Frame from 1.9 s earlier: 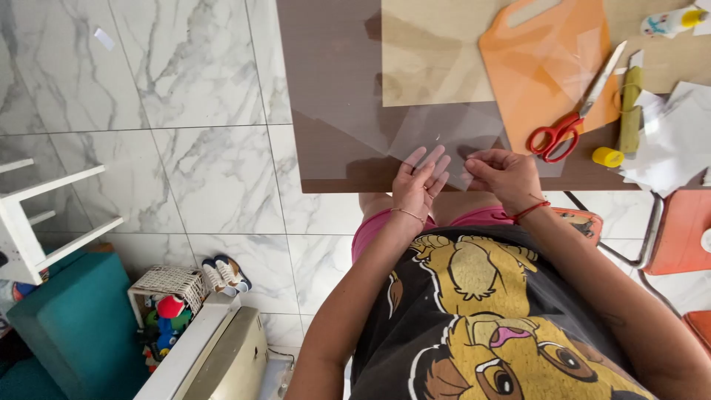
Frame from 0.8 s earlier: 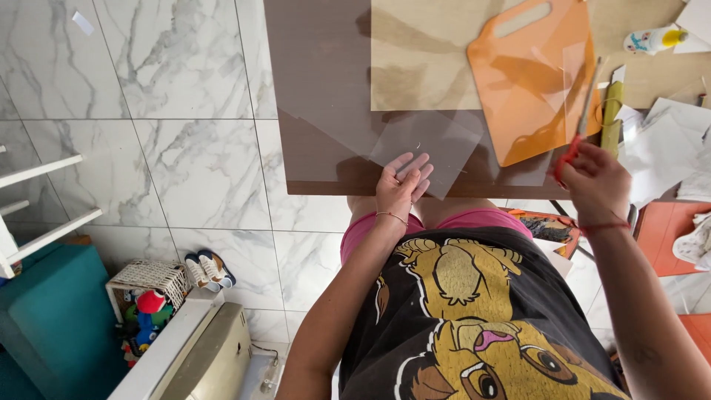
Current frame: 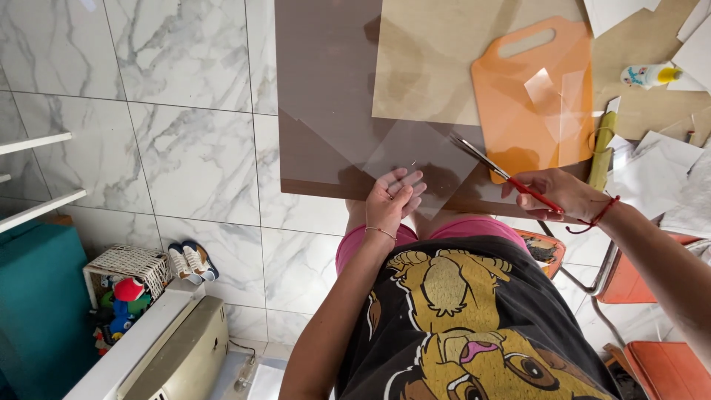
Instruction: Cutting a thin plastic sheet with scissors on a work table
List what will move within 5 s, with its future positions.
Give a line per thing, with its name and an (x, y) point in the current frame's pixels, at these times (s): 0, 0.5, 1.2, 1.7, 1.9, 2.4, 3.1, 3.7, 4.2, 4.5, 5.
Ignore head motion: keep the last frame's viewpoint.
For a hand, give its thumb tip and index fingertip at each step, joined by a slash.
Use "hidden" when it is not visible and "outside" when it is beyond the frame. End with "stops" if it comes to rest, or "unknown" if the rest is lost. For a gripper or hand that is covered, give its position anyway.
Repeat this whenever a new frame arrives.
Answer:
red-handled scissors: (508, 178) (501, 179) (497, 179) (484, 167) (484, 170) (478, 163) (472, 155) (455, 87) (457, 84) (447, 89) (427, 102)
large clear plastic sheet: (402, 98) (403, 98) (402, 98) (403, 94) (403, 93) (405, 89) (404, 81) (401, 67) (396, 67) stops
left hand: (410, 185)/(406, 175) (408, 186)/(404, 175) (409, 185)/(404, 174) (414, 188)/(410, 175) (413, 189)/(408, 177) (414, 192)/(409, 175) (417, 195)/(412, 179) (416, 201)/(413, 189) stops
right hand: (511, 199)/(505, 203) (504, 197)/(494, 201) (499, 207)/(500, 205) (485, 195)/(476, 193) (481, 195)/(480, 198) (476, 187)/(471, 181) (473, 187)/(475, 183) (495, 92)/(481, 108) (506, 79)/(490, 92) (491, 86)/(472, 98) (466, 97)/(461, 109)

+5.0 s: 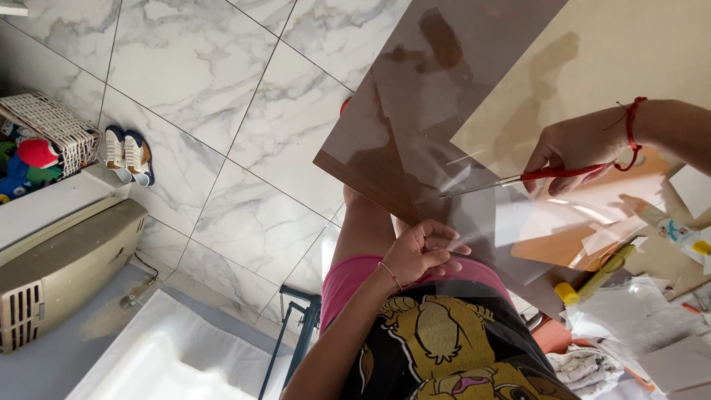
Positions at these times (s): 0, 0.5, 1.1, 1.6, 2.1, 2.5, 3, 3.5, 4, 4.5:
red-handled scissors: (520, 179) (498, 183) (482, 190) (601, 180) (675, 353) outside (693, 378) (511, 115) (491, 122) (493, 121)
large clear plastic sheet: (480, 109) (481, 106) (479, 103) (525, 81) (525, 81) (525, 81) (530, 94) (497, 82) (485, 96) (482, 102)
small clear plastic piece: hidden hidden hidden (502, 229) (607, 312) (647, 328) hidden hidden hidden hidden
left hand: (449, 255)/(453, 240) (447, 256)/(451, 243) (451, 260)/(456, 247) (467, 242)/(471, 227) (567, 313)/(577, 295) (648, 319)/(637, 317) (456, 188)/(454, 172) (391, 166)/(380, 142) (406, 167)/(394, 142) (405, 157)/(401, 142)
right hand: (553, 193)/(539, 198) (534, 194)/(508, 199) (517, 202)/(495, 208) (579, 210)/(566, 198) (634, 343)/(645, 342) outside (648, 346)/(667, 356) (480, 142)/(498, 130) (466, 148)/(485, 139) (466, 145)/(484, 139)

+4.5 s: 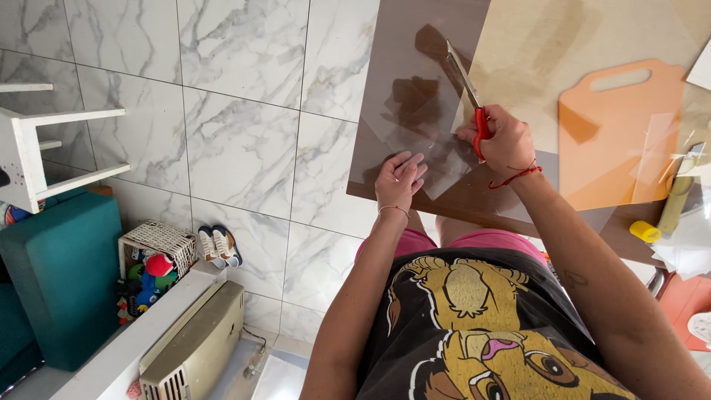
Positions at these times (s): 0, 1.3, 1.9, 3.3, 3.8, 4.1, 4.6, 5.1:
red-handled scissors: (477, 107) (527, 213) (516, 191) (502, 170) (496, 158) (494, 155) (489, 146) (515, 125)
large clear plastic sheet: (464, 94) (467, 86) (466, 86) (464, 83) (461, 76) (463, 71) (467, 66) (474, 56)
left hand: (415, 165)/(407, 155) (414, 162)/(409, 160) (412, 168)/(406, 160) (417, 172)/(414, 159) (422, 177)/(419, 162) (420, 174)/(418, 160) (428, 178)/(427, 166) (422, 180)/(422, 171)
right hand: (462, 135)/(476, 124) (535, 223)/(528, 243) (517, 207)/(513, 212) (501, 199)/(496, 192) (490, 182)/(486, 175) (486, 184)/(483, 176) (482, 174)/(479, 166) (528, 148)/(516, 153)

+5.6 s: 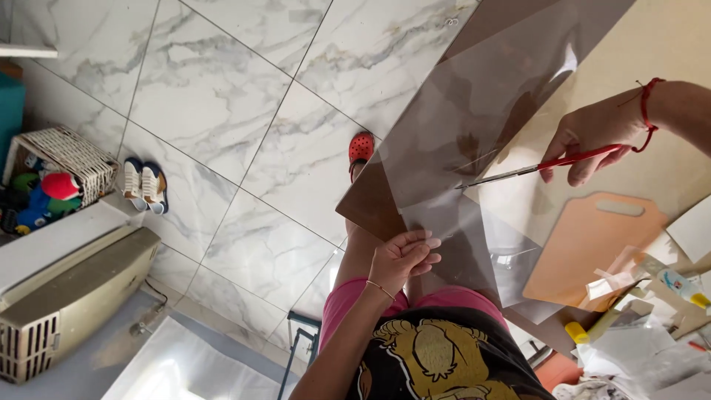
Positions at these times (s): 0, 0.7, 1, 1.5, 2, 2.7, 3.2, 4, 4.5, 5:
red-handled scissors: (540, 168) (533, 156) (510, 165) (492, 174) (485, 180) (487, 168) outside outside outside outside
large clear plastic sheet: (511, 106) (499, 101) (493, 99) (490, 99) (491, 102) (533, 121) stops
small clear plastic piece: hidden hidden hidden hidden hidden (464, 262) outside outside outside outside
left hand: (427, 247)/(430, 235) (429, 242)/(434, 228) (429, 241)/(434, 227) (434, 245)/(441, 230) (432, 249)/(441, 234) (433, 268)/(443, 250) outside/(620, 382) outside outside outside
right hand: (578, 183)/(552, 188) (561, 171)/(536, 182) (541, 179)/(519, 184) (524, 183)/(502, 186) (516, 188)/(498, 192) (497, 194)/(486, 190) (641, 384)/outside outside outside outside

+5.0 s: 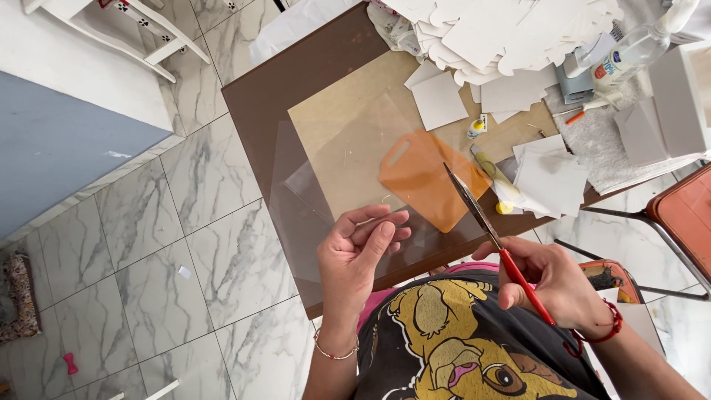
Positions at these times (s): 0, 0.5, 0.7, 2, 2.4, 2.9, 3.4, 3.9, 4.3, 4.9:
red-handled scissors: (499, 247) (503, 242) (538, 216) hidden (329, 211) (315, 223) (311, 225) (360, 241) (343, 240) (344, 239)
small clear plastic piece: (394, 172) (395, 174) (422, 180) hidden hidden hidden hidden hidden hidden hidden
left hand: (388, 227)/(386, 214) (388, 225)/(388, 214) (411, 230)/(410, 220) (291, 266)/(277, 271) (269, 284)/(288, 264) (297, 272)/(294, 264) (300, 272)/(295, 265) (289, 271)/(290, 265) (295, 276)/(291, 268) (293, 276)/(289, 268)
right hand: (496, 292)/(476, 261) (480, 281)/(484, 264) (496, 259)/(508, 239) (526, 218)/(516, 197) (332, 234)/(334, 220) (320, 241)/(321, 230) (320, 241)/(318, 228) (361, 247)/(374, 258) (344, 248)/(356, 254) (346, 250)/(355, 252)

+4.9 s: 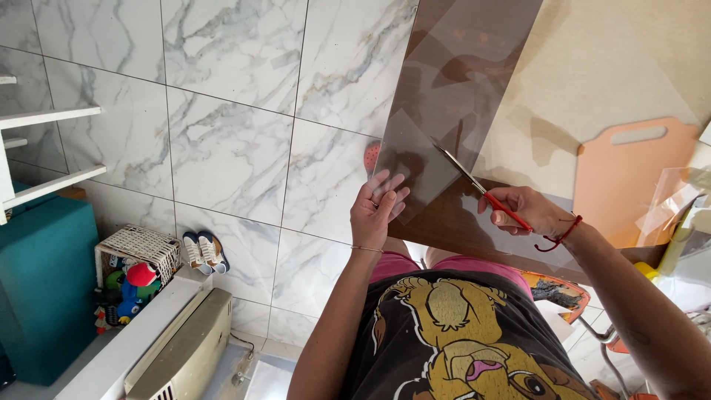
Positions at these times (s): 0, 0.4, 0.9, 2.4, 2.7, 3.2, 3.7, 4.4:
red-handled scissors: (484, 192) (484, 193) (484, 193) (482, 194) (481, 195) (480, 190) (465, 175) (452, 159)
large clear plastic sheet: (491, 94) (487, 97) (487, 99) (488, 100) (489, 98) (489, 91) (491, 82) (492, 76)
right hand: (486, 217)/(481, 213) (488, 214)/(483, 213) (494, 215)/(483, 218) (487, 214)/(479, 214) (484, 218)/(479, 215) (481, 221)/(476, 213) (464, 206)/(463, 200) (449, 190)/(451, 184)

